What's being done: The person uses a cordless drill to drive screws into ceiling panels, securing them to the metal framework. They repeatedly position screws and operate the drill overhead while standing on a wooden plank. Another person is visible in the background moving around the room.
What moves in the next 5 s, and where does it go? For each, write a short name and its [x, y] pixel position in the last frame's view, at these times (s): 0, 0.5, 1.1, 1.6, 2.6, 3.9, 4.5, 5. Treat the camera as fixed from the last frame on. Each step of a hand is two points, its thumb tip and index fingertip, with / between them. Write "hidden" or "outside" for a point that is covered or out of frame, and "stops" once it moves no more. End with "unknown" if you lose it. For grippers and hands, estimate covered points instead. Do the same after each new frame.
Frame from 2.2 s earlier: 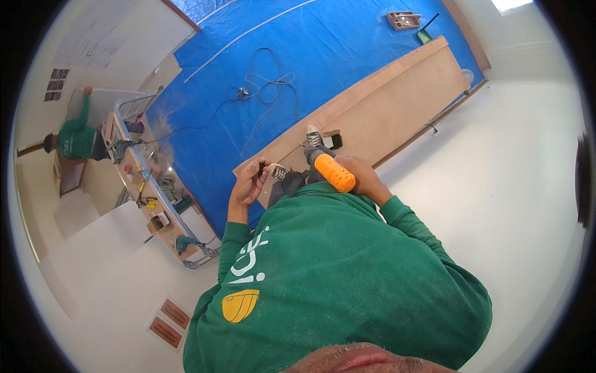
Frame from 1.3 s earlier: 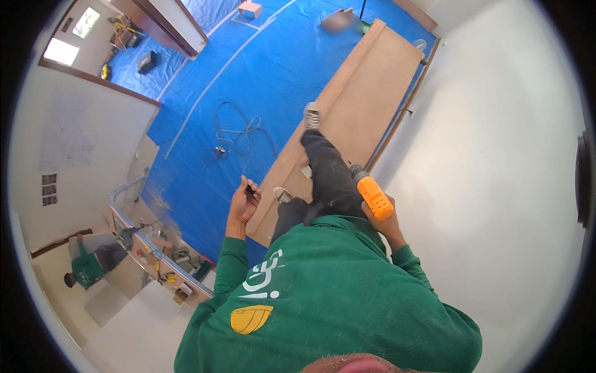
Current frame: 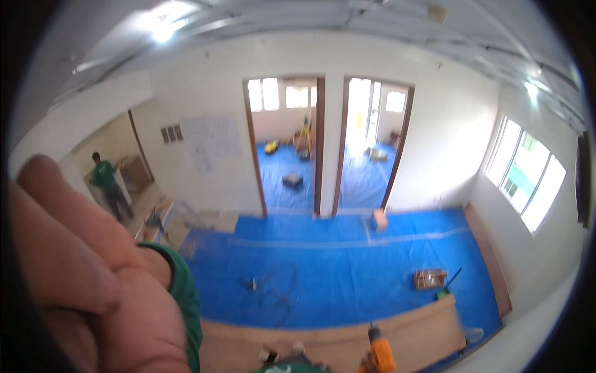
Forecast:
orange cordless drill: [381, 351] [352, 313] [358, 307] [356, 312] [344, 328] [336, 327] [339, 329] [326, 294]
right hand: [369, 352]/[372, 347] [338, 323]/[335, 315] [358, 317]/[348, 311] [360, 325]/[354, 323] [338, 341]/[335, 333] [334, 326]/[323, 328] [331, 347]/[331, 341] [309, 312]/[309, 303]

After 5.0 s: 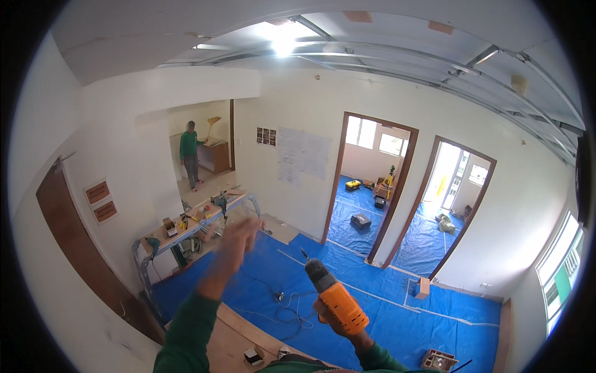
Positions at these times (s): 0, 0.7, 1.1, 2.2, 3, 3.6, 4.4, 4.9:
orange cordless drill: [338, 300] [338, 254] [333, 259] [368, 65] [359, 56] [353, 53] [352, 47] [353, 46]
single black screw: hidden [302, 168] [311, 166] [366, 17] [362, 10] [358, 4] hidden hidden
left hand: [260, 225]/[266, 232] [296, 167]/[309, 175] [307, 167]/[317, 175] [367, 16]/[358, 20] outside/[350, 5] [362, 1]/[358, 4] outside outside
right hand: [315, 307]/[320, 301] [308, 258]/[311, 247] [310, 257]/[316, 246] [351, 60]/[350, 59] [341, 44]/[341, 43] [337, 44]/[337, 42] [336, 37]/[334, 37] [334, 35]/[334, 34]

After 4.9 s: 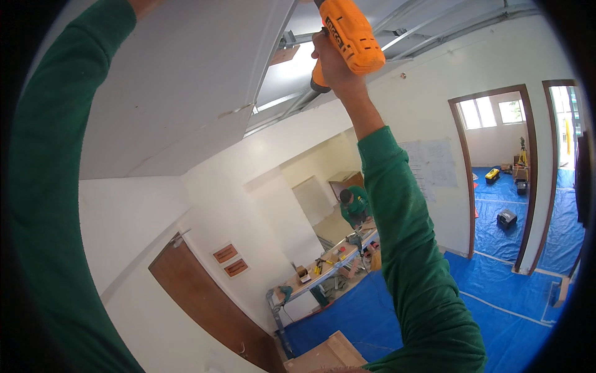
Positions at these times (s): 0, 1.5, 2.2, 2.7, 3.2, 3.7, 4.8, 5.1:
orange cordless drill: [350, 33] [348, 26] [349, 27] [360, 39] [373, 65] [363, 25] [359, 22] [357, 25]
left hand: outside outside outside outside [296, 182]/[284, 180] [149, 189]/[146, 192] [152, 325]/[156, 329] [148, 327]/[153, 332]
right hand: [313, 41]/[316, 38] [318, 37]/[321, 32] [319, 41]/[324, 29] [336, 52]/[340, 41] [351, 75]/[355, 72] [340, 38]/[342, 31] [334, 38]/[336, 36] [336, 37]/[337, 30]

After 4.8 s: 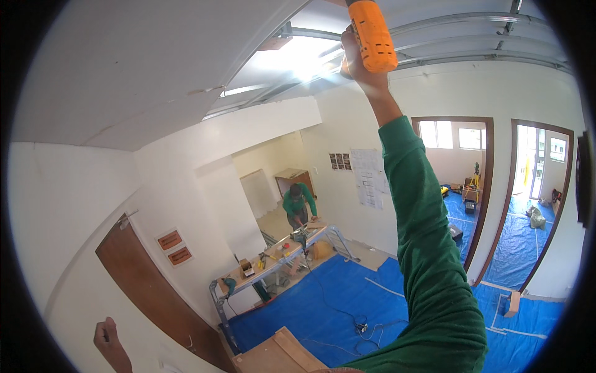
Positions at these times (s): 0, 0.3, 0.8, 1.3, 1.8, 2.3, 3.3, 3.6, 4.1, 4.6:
orange cordless drill: [372, 32] [370, 34] [369, 34] [398, 129] [354, 368] outside [276, 307] [253, 311] [252, 301] [265, 292]
bunch of black screws: hidden hidden hidden hidden outside [253, 369] [233, 295] [222, 283] [226, 272] [245, 257]
left hand: [110, 321]/[113, 325] [105, 324]/[110, 329] [114, 323]/[118, 328] [241, 370]/outside outside outside [228, 286]/[233, 286] [218, 274]/[223, 275] [221, 265]/[225, 266] [242, 250]/[246, 251]
right hand: [344, 39]/[345, 38] [347, 38]/[350, 33] [350, 44]/[357, 28] [383, 135]/[388, 128] outside outside [266, 316]/[266, 309] [242, 317]/[244, 310] [244, 304]/[245, 300] [264, 291]/[265, 285]

